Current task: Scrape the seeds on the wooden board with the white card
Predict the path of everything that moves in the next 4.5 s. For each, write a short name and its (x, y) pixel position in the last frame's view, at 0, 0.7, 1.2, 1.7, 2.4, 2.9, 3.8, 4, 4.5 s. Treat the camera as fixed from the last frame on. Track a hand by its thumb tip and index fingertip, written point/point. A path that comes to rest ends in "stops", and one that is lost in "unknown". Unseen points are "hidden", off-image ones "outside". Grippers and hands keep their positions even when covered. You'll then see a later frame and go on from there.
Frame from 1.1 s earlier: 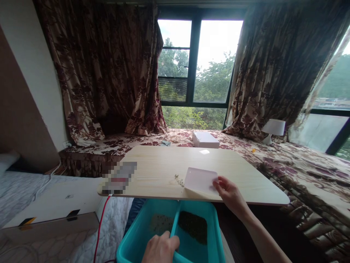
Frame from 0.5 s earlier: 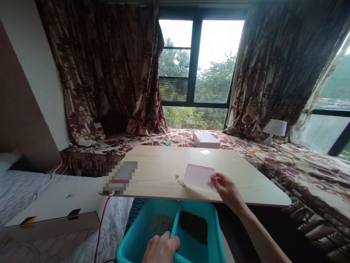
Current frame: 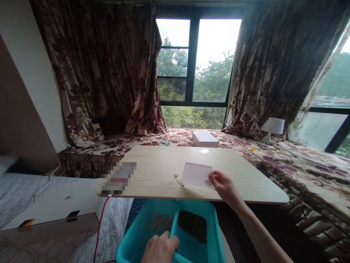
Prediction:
white translucent plastic card: (198, 175) (197, 170) (196, 172) (199, 175) (201, 183) (202, 183) (200, 182) stops
left hand: (179, 255)/(174, 256) (177, 257)/(174, 256) (175, 256)/(173, 257) (175, 254)/(173, 257) outside/(174, 256) (179, 261)/(174, 256) (179, 261)/(174, 256) outside/(173, 256) outside/(173, 256)
right hand: (209, 175)/(207, 176) (208, 169)/(207, 171) (206, 169)/(206, 171) (210, 170)/(209, 172) (213, 184)/(213, 190) (212, 182)/(213, 188) (211, 182)/(211, 186) (211, 181)/(210, 184) (210, 179)/(210, 182)

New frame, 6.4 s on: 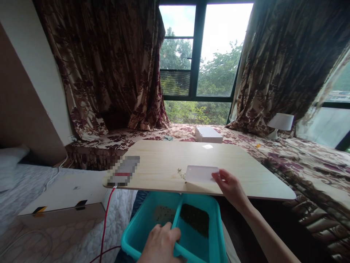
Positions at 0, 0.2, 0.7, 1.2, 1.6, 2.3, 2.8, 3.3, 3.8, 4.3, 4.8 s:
white translucent plastic card: (202, 175) (203, 175) (203, 177) (210, 184) (203, 172) (201, 175) (201, 176) (200, 175) (201, 175) (197, 175) (202, 180)
left hand: (178, 259)/(176, 248) (177, 260)/(176, 247) (177, 260)/(174, 247) (180, 258)/(176, 247) outside/(180, 249) outside/(181, 251) outside/(180, 253) outside/(180, 252) outside/(180, 250) outside/(180, 248) (176, 258)/(173, 247)
right hand: (214, 173)/(214, 177) (214, 174)/(214, 179) (214, 175)/(213, 180) (222, 179)/(222, 184) (213, 174)/(214, 181) (212, 177)/(213, 182) (213, 176)/(213, 181) (212, 176)/(211, 178) (211, 175)/(212, 179) (209, 173)/(209, 177) (213, 175)/(214, 180)

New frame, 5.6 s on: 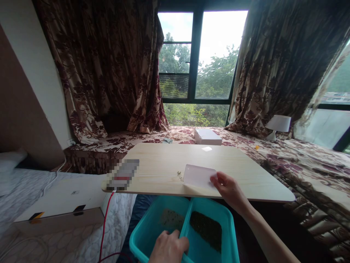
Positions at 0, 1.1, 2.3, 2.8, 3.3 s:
teal two-compartment plastic tub: (184, 232) (184, 233) (174, 231) (170, 231) (169, 231)
left hand: (183, 255)/(183, 255) (189, 260)/(183, 256) outside/(171, 253) (172, 259)/(169, 252) (172, 260)/(169, 252)

